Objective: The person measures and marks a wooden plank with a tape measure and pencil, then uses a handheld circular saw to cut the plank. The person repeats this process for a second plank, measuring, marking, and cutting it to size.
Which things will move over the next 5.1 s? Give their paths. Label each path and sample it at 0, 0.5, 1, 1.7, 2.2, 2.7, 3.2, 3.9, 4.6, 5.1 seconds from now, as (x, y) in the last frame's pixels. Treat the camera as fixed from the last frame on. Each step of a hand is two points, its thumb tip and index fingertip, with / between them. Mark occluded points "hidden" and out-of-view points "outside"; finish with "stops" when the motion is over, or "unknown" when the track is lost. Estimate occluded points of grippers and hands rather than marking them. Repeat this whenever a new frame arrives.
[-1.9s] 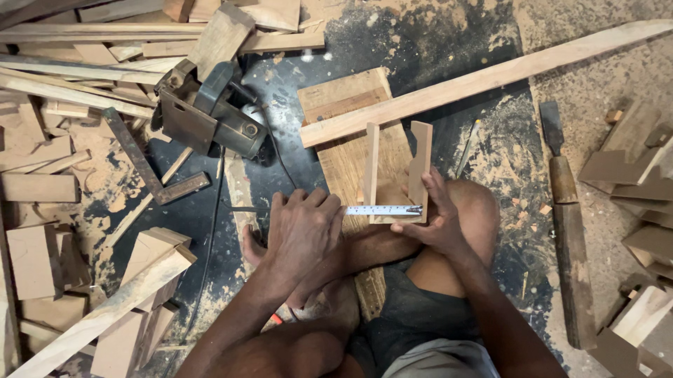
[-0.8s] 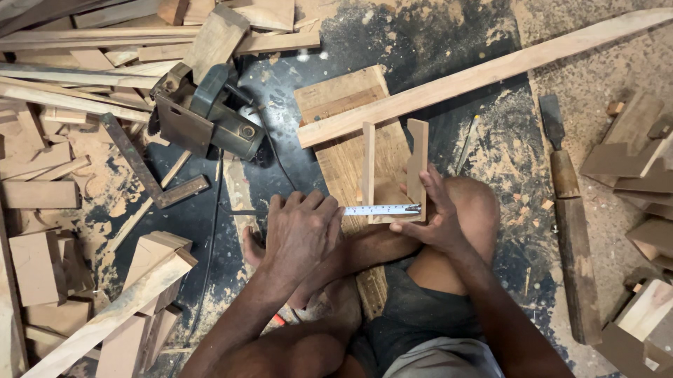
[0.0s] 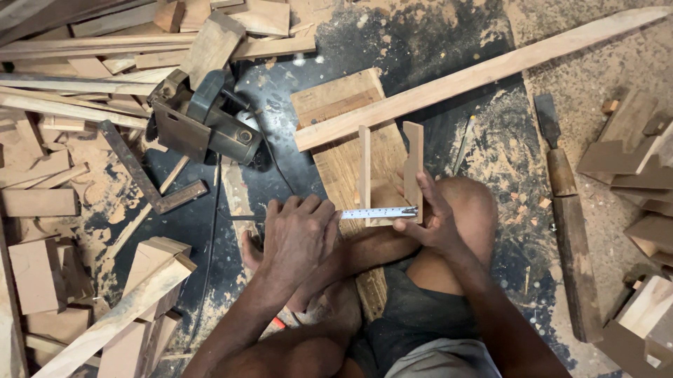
blue tape measure: (352, 213) (355, 220) (299, 211) (278, 222) (305, 185) (331, 153) (335, 79) (328, 89) (331, 91) (336, 94)
small wooden holder with two upright panels: (392, 178) (395, 184) (387, 177) (526, 114) (503, 110) stops
pencil with yellow end: (463, 145) (463, 145) (463, 145) (463, 145) (446, 126) (431, 109) (337, 69) (324, 75) (325, 84) (347, 73)
left hand: (335, 218)/(324, 221) (336, 224)/(325, 228) (273, 218)/(271, 216) (273, 199)/(278, 198) (288, 170)/(291, 175) (306, 148)/(313, 151) (320, 100)/(331, 100) (303, 95)/(325, 104) (336, 127)/(305, 101) (355, 135)/(328, 106)
right hand: (398, 224)/(418, 173) (399, 234)/(422, 180) (389, 216)/(418, 152) (481, 123)/(549, 102) (466, 149)/(467, 159) (422, 141)/(429, 146) (340, 108)/(338, 66) (330, 96)/(329, 72) (339, 101)/(334, 77) (353, 101)/(346, 75)

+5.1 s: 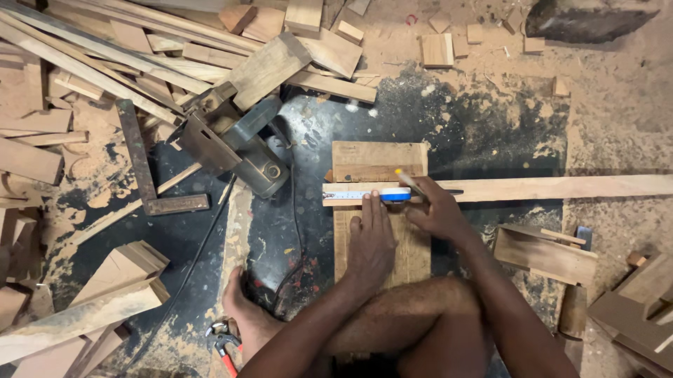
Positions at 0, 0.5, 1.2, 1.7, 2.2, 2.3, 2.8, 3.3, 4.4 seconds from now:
blue tape measure: (392, 194) (392, 195) (360, 198) stops
pencil with yellow end: (412, 184) (435, 153) (401, 175) stops
left hand: (397, 241)/(381, 205) (395, 242)/(380, 203) (381, 229)/(378, 204) stops
right hand: (408, 210)/(408, 180) (405, 158)/(396, 170) (372, 187)/(369, 182) stops

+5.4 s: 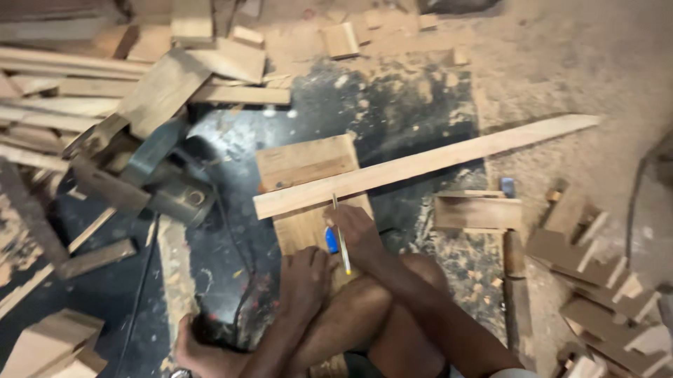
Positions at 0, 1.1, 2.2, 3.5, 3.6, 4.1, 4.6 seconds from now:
blue tape measure: (332, 239) (346, 234) stops
pencil with yellow end: (342, 237) (470, 292) (438, 319) (365, 217) (366, 217) (357, 210) (357, 209)
dark metal try square: (44, 233) (44, 233) (14, 286) (298, 171) stops
left hand: (334, 263)/(326, 258) (235, 327)/(227, 313) (119, 282)/(88, 257) (325, 219)/(318, 202) (325, 219)/(320, 207) (329, 214)/(322, 211) (321, 213)/(321, 197)
right hand: (332, 227)/(330, 213) (467, 265)/(463, 260) (428, 272)/(428, 254) (356, 216)/(343, 195) (353, 214)/(342, 195) (347, 213)/(336, 187) (345, 213)/(338, 189)

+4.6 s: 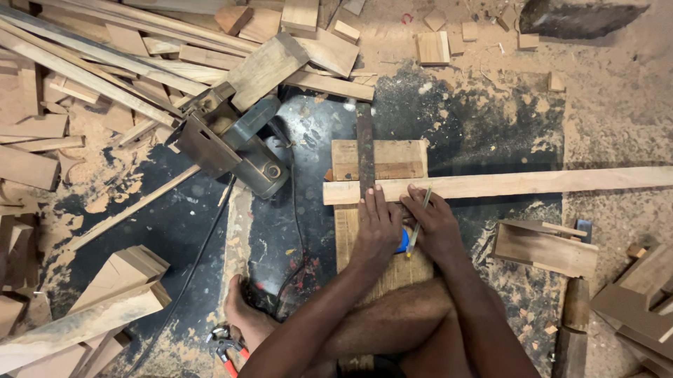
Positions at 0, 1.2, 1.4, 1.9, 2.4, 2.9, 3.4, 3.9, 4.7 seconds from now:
pencil with yellow end: (419, 220) (420, 222) (419, 223) (419, 223) (421, 222) (445, 212) (371, 167) (368, 161) (363, 160)
dark metal try square: (367, 168) (366, 166) (366, 167) (367, 167) (368, 166) (368, 167) (366, 147) (366, 140) (367, 140)
left hand: (381, 216)/(385, 201) (386, 225)/(389, 194) (390, 223)/(389, 193) (386, 223)/(391, 192) (387, 224)/(392, 192) (388, 223)/(390, 194) (391, 228)/(392, 200) (388, 221)/(393, 192) (393, 230)/(394, 221)
right hand: (405, 222)/(404, 196) (407, 222)/(406, 197) (407, 224)/(406, 197) (407, 225)/(407, 196) (405, 223)/(408, 195) (425, 189)/(423, 178) (352, 185)/(365, 181) (351, 171)/(366, 176) (351, 184)/(372, 184)

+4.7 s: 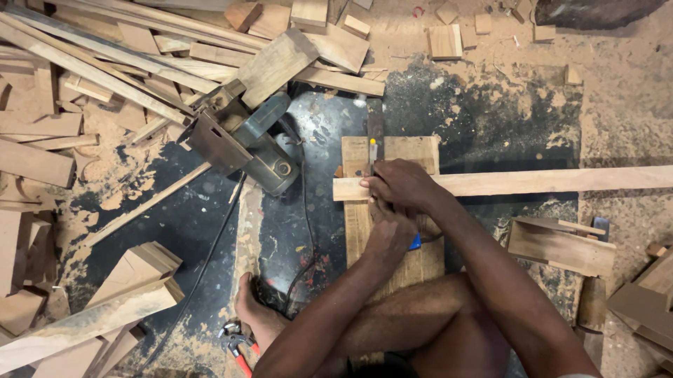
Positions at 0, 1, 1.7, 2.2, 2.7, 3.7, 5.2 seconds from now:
blue tape measure: (415, 242) (415, 242) (410, 243) (406, 243) (432, 249) (487, 263) (487, 263)
pencil with yellow end: (372, 156) (389, 147) (459, 271) outside outside hidden hidden
dark metal try square: (375, 136) (376, 155) (424, 196) (623, 325) outside (559, 371) (559, 371)
handheld circular saw: (241, 139) (241, 139) (241, 139) (241, 139) (241, 139) (241, 141) (412, 251)
left hand: (403, 227)/(403, 218) (398, 214)/(400, 187) (446, 264)/(433, 233) (400, 272)/(411, 229) (436, 269)/(434, 243) (293, 138)/(261, 98) (316, 201)/(300, 184)
right hand: (359, 181)/(381, 180) (374, 149)/(374, 141) (444, 263)/(447, 231) outside outside outside/(514, 369) (444, 272)/(440, 269)

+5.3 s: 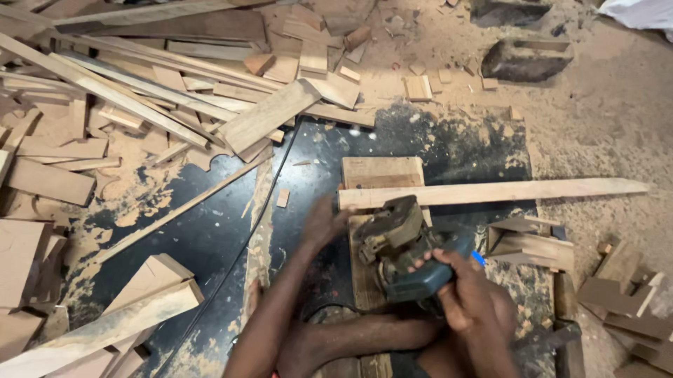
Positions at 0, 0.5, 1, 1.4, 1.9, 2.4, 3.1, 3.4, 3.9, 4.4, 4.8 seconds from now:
handheld circular saw: (411, 253) (407, 254) (403, 255) (396, 238) (391, 235) (391, 237) (390, 233) stops
long pale plank with tapered end: (494, 191) (469, 194) (472, 192) (466, 192) (461, 194) stops
left hand: (358, 204)/(339, 187) (330, 192)/(323, 193) (326, 193)/(320, 186) (325, 194)/(317, 186) (322, 194)/(314, 183) (315, 192)/(316, 184) stops
right hand: (440, 253)/(438, 253) (436, 245)/(433, 247) (422, 258)/(421, 243) (393, 235)/(399, 228) (389, 234)/(396, 232) (390, 238)/(396, 238) stops

